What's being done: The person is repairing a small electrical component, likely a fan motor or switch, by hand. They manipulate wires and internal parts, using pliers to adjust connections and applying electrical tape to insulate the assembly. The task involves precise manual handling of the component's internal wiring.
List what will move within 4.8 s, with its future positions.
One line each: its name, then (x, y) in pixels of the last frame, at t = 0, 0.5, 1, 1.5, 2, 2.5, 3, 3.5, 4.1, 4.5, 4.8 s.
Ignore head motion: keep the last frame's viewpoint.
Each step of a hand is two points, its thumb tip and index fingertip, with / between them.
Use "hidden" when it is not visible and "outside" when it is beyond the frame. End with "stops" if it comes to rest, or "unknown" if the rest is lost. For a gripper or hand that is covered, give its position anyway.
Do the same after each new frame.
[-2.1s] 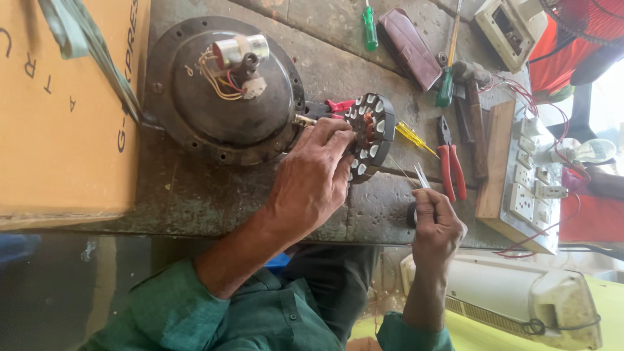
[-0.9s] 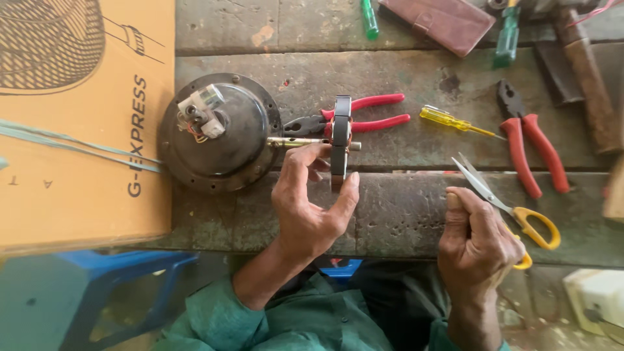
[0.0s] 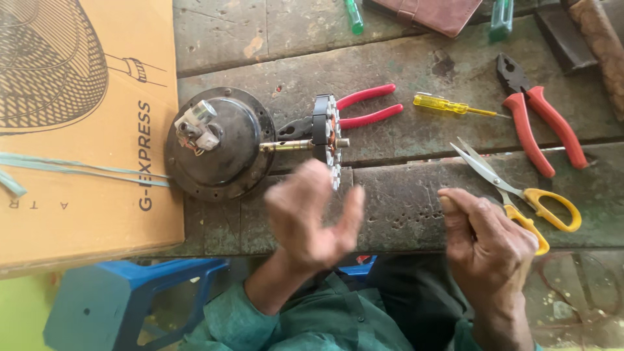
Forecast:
fan motor stator with shaft: (326, 142) (326, 142) (326, 142) (325, 140) (330, 137) (332, 136) (330, 135) (327, 136) (325, 131) (326, 132) (332, 131)
thin copper wire: (419, 185) (402, 177) (381, 193) (326, 161) (327, 139) (340, 136) (377, 144) (381, 138) (388, 129) (392, 131) (393, 145)
left hand: (361, 189)/(331, 163) (406, 225)/(404, 191) (392, 237)/(389, 208) (301, 166)/(308, 159) (304, 146)/(309, 139) (311, 145)/(315, 138) (315, 146)/(317, 138) (312, 143)/(308, 135) (308, 137)/(309, 129) (309, 146)/(310, 128) (307, 146)/(305, 123)
right hand: (445, 198)/(450, 196) (414, 170)/(416, 163) (383, 176)/(373, 176) (352, 157)/(351, 150) (349, 141)/(351, 135) (359, 137)/(356, 132) (415, 145)/(419, 142) (421, 138)/(426, 136) (428, 128)/(434, 128) (430, 134)/(436, 134) (441, 156)/(445, 153)

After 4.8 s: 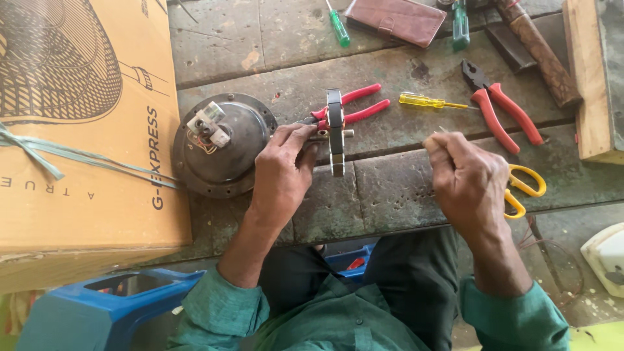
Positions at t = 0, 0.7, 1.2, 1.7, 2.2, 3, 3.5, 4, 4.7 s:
thin copper wire: (390, 137) (417, 198) (375, 169) (341, 138) (341, 133) (382, 142) (396, 168) (398, 180) (341, 130)
left hand: (315, 145)/(313, 125) (373, 187)/(374, 164) (374, 193)/(377, 186) (316, 148)/(318, 141) (315, 141)/(318, 137) (320, 141)/(321, 138) (323, 140)/(325, 133) (386, 201)/(391, 184) (315, 136)/(319, 135)
right hand: (432, 144)/(435, 142) (437, 210)/(438, 201) (370, 147)/(365, 147) (359, 134)/(362, 131) (355, 133)/(359, 130) (414, 145)/(417, 144) (431, 186)/(432, 181) (419, 182)/(413, 179) (358, 129)/(360, 124)

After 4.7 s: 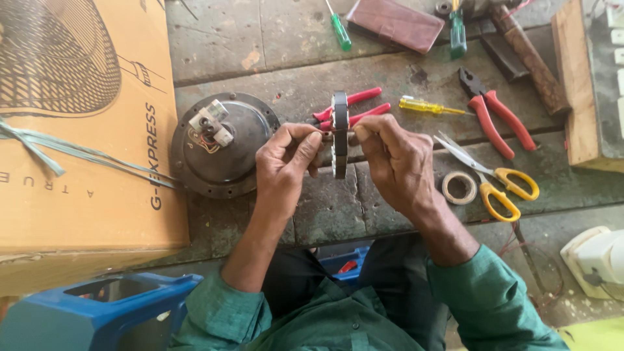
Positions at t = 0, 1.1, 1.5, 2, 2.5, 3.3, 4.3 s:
thin copper wire: (343, 131) (395, 152) (408, 205) (380, 170) (345, 133) (351, 129) (391, 146)
left hand: (316, 136)/(320, 135) (326, 143)/(325, 138) (346, 160)/(342, 145) (374, 191)/(375, 185) (321, 143)/(324, 140) (327, 135)/(329, 134) (319, 142)/(328, 129)
right hand: (361, 130)/(363, 125) (432, 162)/(434, 158) (428, 218)/(426, 208) (379, 155)/(374, 153) (363, 130)/(365, 125) (363, 126)/(360, 124) (425, 153)/(430, 152)

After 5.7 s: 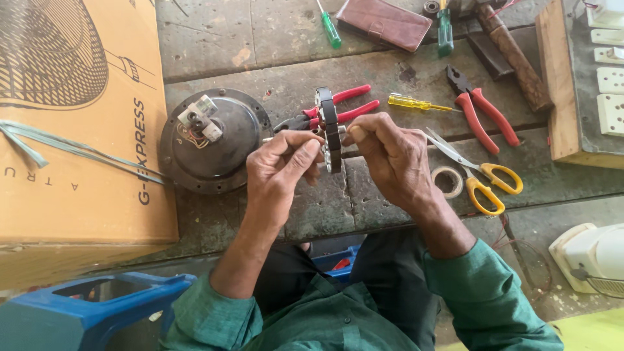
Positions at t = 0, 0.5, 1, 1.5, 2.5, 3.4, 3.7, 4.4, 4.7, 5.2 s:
thin copper wire: (337, 135) (338, 125) (369, 122) (384, 135) (345, 148) (336, 125) (354, 128) (378, 150) (382, 198) (351, 152)
left hand: (312, 146)/(319, 142) (311, 135)/(314, 130) (315, 137)/(319, 130) (316, 138)/(318, 129) (335, 161)/(336, 156) (311, 129)/(313, 124) (316, 133)/(318, 125) (311, 135)/(314, 122) (364, 170)/(362, 152) (339, 166)/(342, 161)
right hand: (355, 129)/(354, 126) (352, 124)/(349, 117) (399, 118)/(401, 117) (424, 133)/(426, 131) (352, 138)/(352, 134) (347, 127)/(348, 122) (377, 126)/(378, 125) (412, 165)/(416, 160) (402, 211)/(397, 201) (359, 140)/(357, 136)

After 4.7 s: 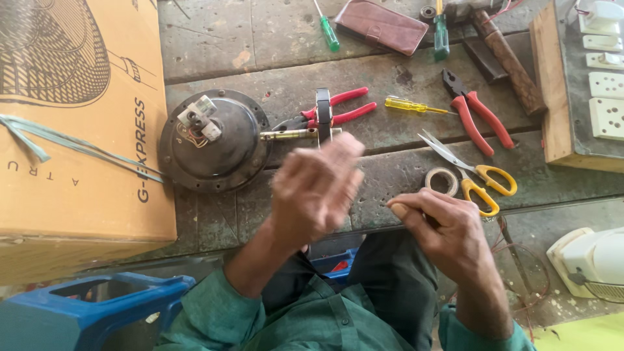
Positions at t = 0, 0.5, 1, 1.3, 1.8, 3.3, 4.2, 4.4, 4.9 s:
fan motor stator with shaft: (324, 123) (324, 123) (326, 133) (325, 130) (324, 129) (327, 130) (307, 118) (310, 119) (315, 118)
thin copper wire: (380, 197) (350, 151) (332, 129) (338, 126) (366, 131) hidden hidden hidden hidden
left hand: (362, 168)/(360, 150) (338, 164)/(341, 159) (307, 133)/(311, 131) (311, 131)/(312, 128) (316, 133)/(317, 124) (313, 159)/(316, 131) (297, 153)/(296, 124) (301, 151)/(299, 122) (311, 148)/(303, 121)
right hand: (399, 209)/(394, 200) (357, 139)/(355, 135) (344, 128)/(346, 124) (351, 123)/(352, 120) (398, 131)/(401, 130) (411, 154)/(423, 133) (347, 140)/(346, 132) (354, 143)/(353, 140) (353, 145)/(348, 139)

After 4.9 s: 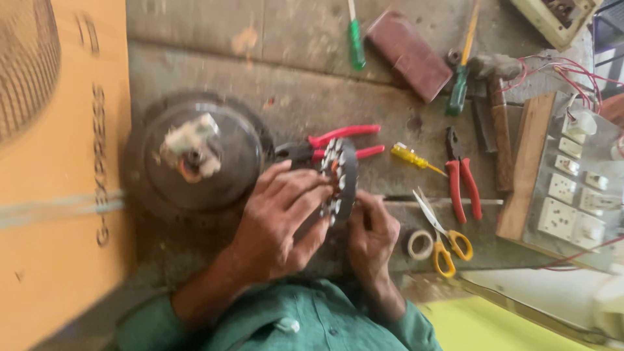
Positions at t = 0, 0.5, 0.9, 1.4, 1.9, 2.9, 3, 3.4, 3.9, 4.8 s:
fan motor stator with shaft: (339, 181) (331, 200) (340, 201) (346, 203) (345, 204) (349, 202) (349, 202) (349, 202) (351, 207) (342, 205)
thin copper wire: hidden hidden hidden hidden hidden (377, 262) (374, 261) (363, 235) (358, 224) (357, 209)
left hand: (326, 220)/(328, 188) (335, 246)/(329, 199) (346, 247)/(336, 198) (355, 251)/(351, 197) (357, 252)/(358, 198) (368, 283)/(380, 268) (374, 287)/(382, 275) (339, 246)/(345, 239) (328, 225)/(332, 219) (328, 212)/(331, 206)
right hand: (356, 204)/(353, 194) (336, 218)/(338, 208) (339, 217)/(341, 207) (343, 223)/(345, 212) (347, 244)/(347, 233) (388, 255)/(385, 251) (377, 246)/(373, 242) (379, 231)/(380, 227) (382, 225)/(382, 220) (372, 213)/(363, 208)

